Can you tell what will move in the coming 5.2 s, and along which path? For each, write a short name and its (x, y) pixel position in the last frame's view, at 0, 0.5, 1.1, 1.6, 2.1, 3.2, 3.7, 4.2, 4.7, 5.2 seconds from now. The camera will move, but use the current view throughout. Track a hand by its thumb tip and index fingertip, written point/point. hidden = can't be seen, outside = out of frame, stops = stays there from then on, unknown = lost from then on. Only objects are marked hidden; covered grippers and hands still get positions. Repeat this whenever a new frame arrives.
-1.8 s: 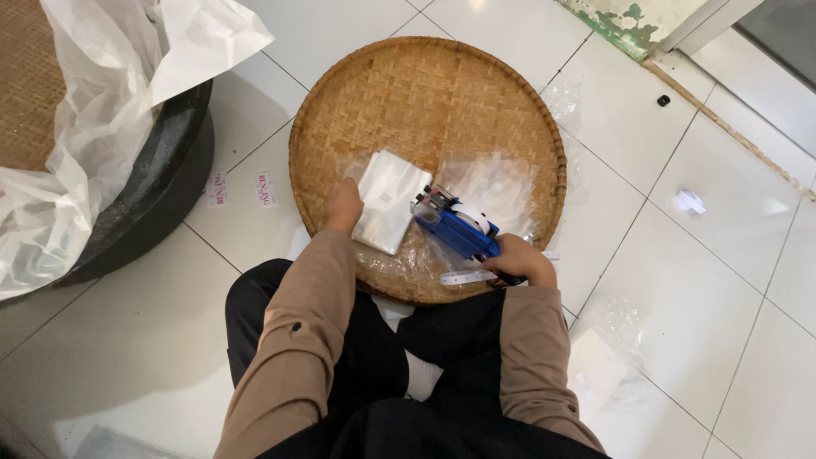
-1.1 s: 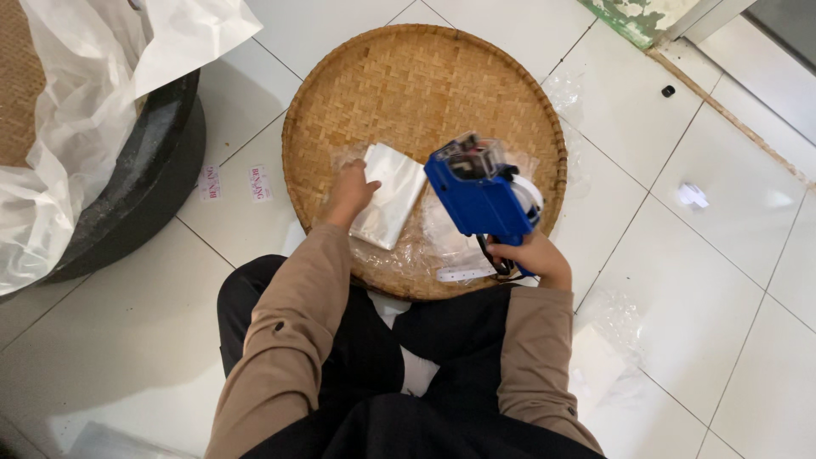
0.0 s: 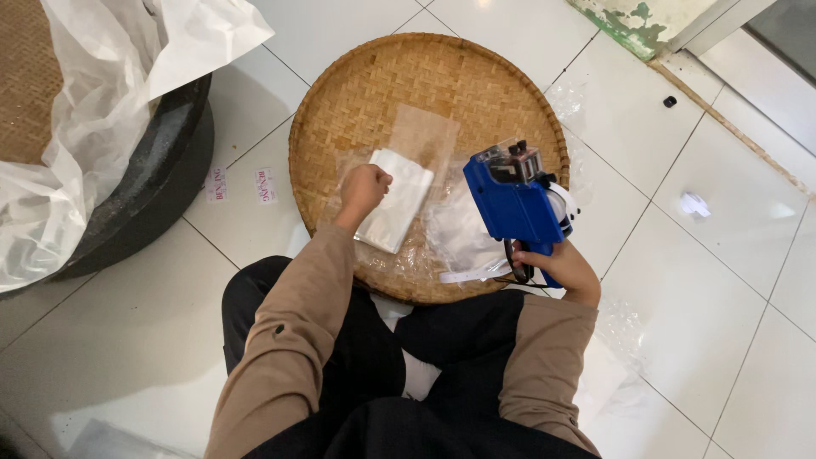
blue price label gun: (515, 204) (434, 203) (470, 228) (497, 197) (416, 202) (498, 209) (420, 206) (483, 227) (530, 211) (464, 215)
clear plastic bag: hidden (383, 203) (393, 199) (460, 187) hidden hidden hidden hidden hidden hidden
clear plastic bag: hidden hidden hidden hidden hidden (392, 205) (392, 205) (392, 205) (427, 204) hidden
left hand: (390, 181)/(385, 184) (369, 206)/(352, 187) (362, 196)/(356, 185) (422, 184)/(409, 171) (370, 204)/(358, 189) (406, 196)/(393, 176) (372, 208)/(358, 190) (366, 197)/(360, 191) (424, 186)/(424, 180) (371, 213)/(373, 184)
right hand: (518, 256)/(517, 246) (458, 250)/(464, 240) (498, 270)/(503, 260) (499, 252)/(498, 241) (441, 245)/(449, 231) (503, 262)/(504, 253) (447, 250)/(452, 238) (505, 270)/(512, 264) (527, 264)/(529, 248) (483, 263)/(488, 254)

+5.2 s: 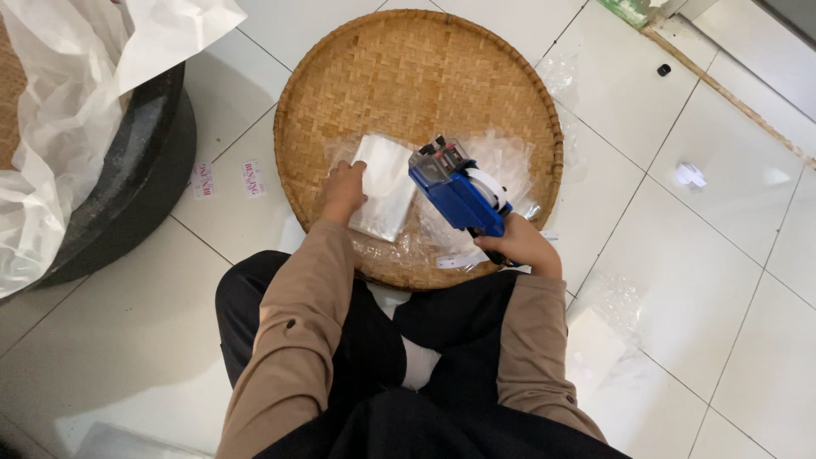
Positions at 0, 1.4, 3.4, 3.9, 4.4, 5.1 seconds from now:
blue price label gun: (458, 194) (449, 208) hidden hidden (449, 182) (447, 183)
left hand: (362, 196)/(364, 166) (366, 196)/(345, 173) (407, 205)/(408, 169) (358, 167)/(343, 138) (364, 174)/(339, 126) (389, 198)/(357, 166)

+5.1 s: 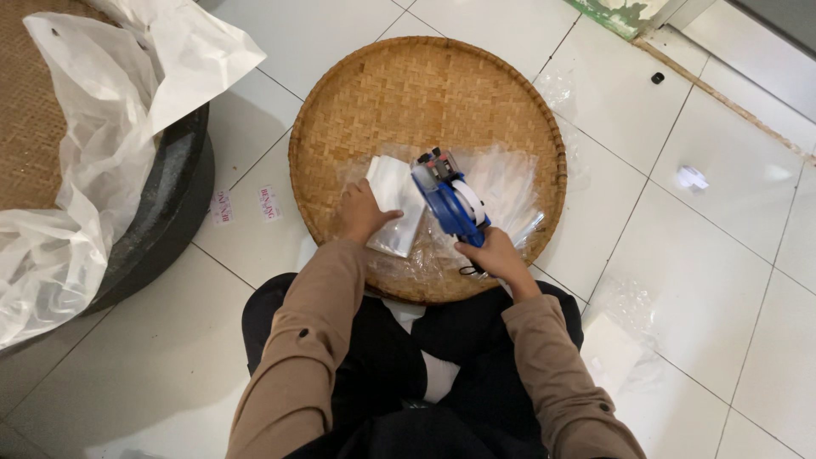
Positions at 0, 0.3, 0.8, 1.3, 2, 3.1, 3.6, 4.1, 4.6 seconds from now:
blue price label gun: (450, 200) (461, 191) (435, 213) (423, 217) (517, 184) (501, 193) (540, 175) (465, 192) (434, 205)
clear plastic bag: hidden hidden hidden hidden (400, 206) (394, 205) (449, 181) hidden hidden
left hand: (395, 216)/(362, 187) (377, 219)/(374, 183) (372, 205)/(359, 192) (373, 205)/(362, 193) (405, 185)/(387, 165) (363, 193)/(357, 186) (413, 175)/(414, 173) (386, 222)/(376, 190) (375, 216)/(364, 190)
right hand: (458, 246)/(468, 247) (465, 239)/(470, 244) (442, 257)/(452, 257) (435, 260)/(448, 256) (501, 231)/(500, 231) (505, 243)/(502, 241) (527, 228)/(517, 222) (472, 243)/(471, 240) (454, 250)/(462, 250)

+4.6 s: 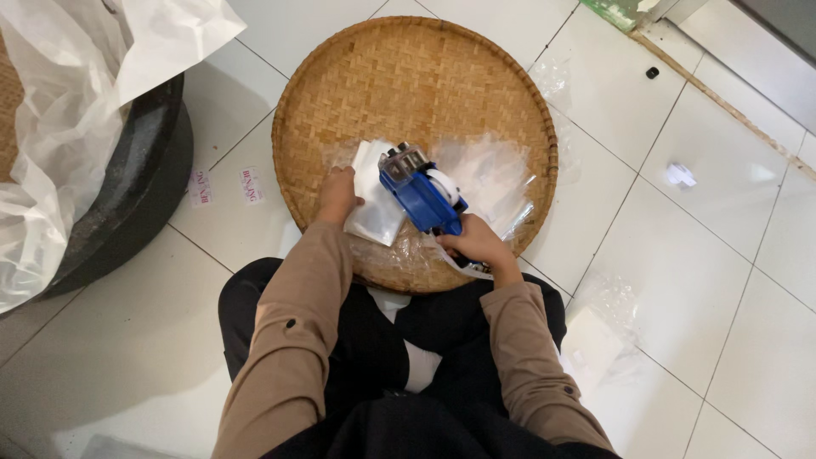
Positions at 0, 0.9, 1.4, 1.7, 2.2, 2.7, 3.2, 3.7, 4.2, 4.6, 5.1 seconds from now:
blue price label gun: (422, 193) (513, 170) (472, 181) (413, 195) (462, 213) (515, 171) (411, 195) (463, 212) (518, 170) (512, 177) (505, 175)
clear plastic bag: (376, 195) (383, 171) hidden hidden hidden hidden hidden hidden hidden hidden hidden
left hand: (362, 202)/(351, 174) (362, 168)/(364, 165) (371, 189)/(351, 167) (363, 199)/(345, 177) (357, 175)/(350, 169) (387, 171)/(371, 157) (359, 201)/(344, 179) (353, 178)/(346, 172) (410, 180)/(372, 172) (403, 172)/(374, 156) (399, 178)/(364, 151)
right hand: (441, 239)/(449, 239) (508, 223)/(505, 217) (477, 232)/(481, 230) (439, 239)/(447, 228) (486, 253)/(493, 251) (506, 231)/(506, 220) (438, 238)/(447, 226) (488, 253)/(498, 245) (512, 227)/(514, 217) (506, 231)/(508, 222) (501, 231)/(503, 224)

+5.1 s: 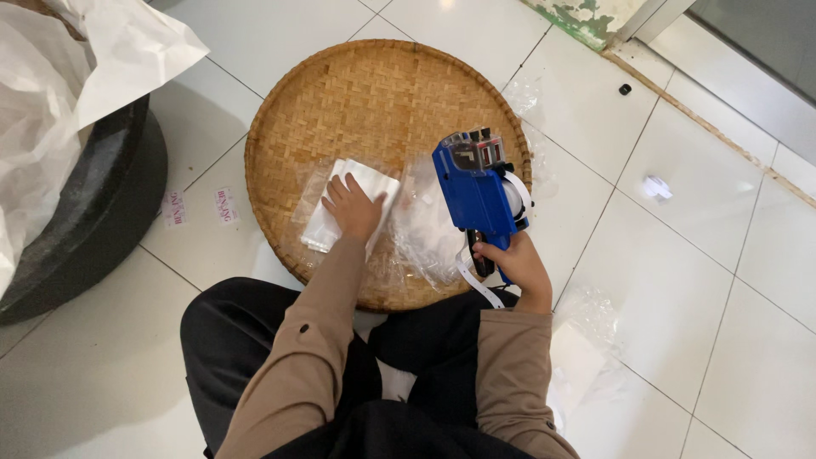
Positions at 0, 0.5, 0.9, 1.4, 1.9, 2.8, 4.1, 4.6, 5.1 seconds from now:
blue price label gun: (479, 191) (480, 187) (468, 190) (464, 191) (401, 217) (443, 220) (398, 203) (420, 230) (481, 177)
clear plastic bag: (360, 205) (369, 207) (388, 163) (423, 213) hidden hidden hidden hidden hidden
left hand: (379, 195)/(343, 170) (375, 192)/(371, 186) (385, 167)/(374, 145) (442, 197)/(430, 181) (344, 213)/(318, 197) (332, 194)/(329, 196) (341, 215)/(326, 196) (334, 199)/(327, 191) (387, 186)/(381, 184)
right hand: (478, 246)/(480, 239) (474, 246)/(478, 229) (469, 247)/(474, 227) (467, 250)/(469, 232) (427, 259)/(433, 257) (464, 265)/(470, 261) (424, 251)/(429, 245) (450, 268)/(458, 260) (470, 241)/(469, 224)

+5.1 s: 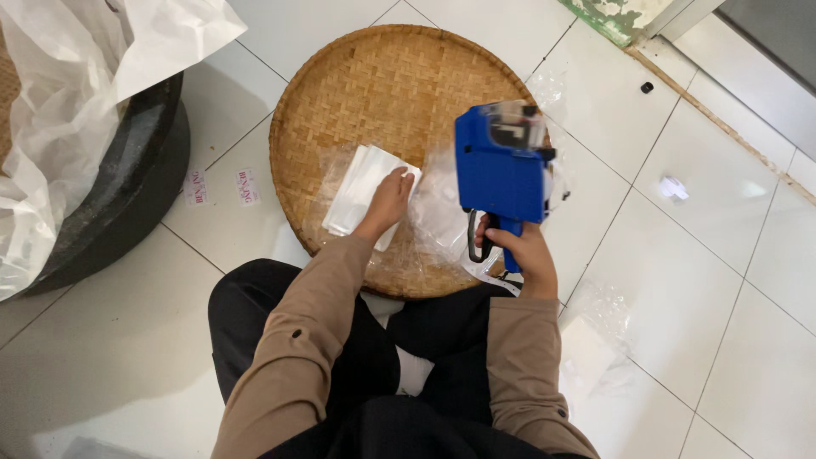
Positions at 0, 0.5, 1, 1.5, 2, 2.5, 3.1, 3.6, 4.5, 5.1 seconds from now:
blue price label gun: (504, 170) (404, 205) (470, 205) (504, 183) (451, 188) (402, 201) (493, 169) (412, 202) (508, 169) (441, 188)
clear plastic bag: hidden (377, 198) (377, 198) (376, 170) hidden hidden hidden hidden hidden hidden
clear plastic bag: hidden hidden hidden hidden (376, 198) (376, 198) (417, 151) hidden hidden hidden
clear plastic bag: hidden hidden hidden hidden hidden hidden hidden (374, 200) (377, 181) hidden
left hand: (405, 174)/(398, 172) (358, 201)/(339, 180) (345, 184)/(342, 182) (353, 159)/(355, 157) (362, 191)/(345, 167) (359, 201)/(341, 179) (394, 173)/(391, 172) (361, 202)/(341, 180) (340, 161)/(343, 164) (358, 195)/(336, 178)
right hand: (488, 233)/(488, 216) (435, 248)/(442, 237) (485, 250)/(488, 250) (503, 239)/(500, 228) (457, 235)/(463, 233) (425, 246)/(435, 239) (486, 231)/(484, 218) (437, 245)/(442, 238) (499, 227)/(498, 213) (450, 235)/(458, 233)

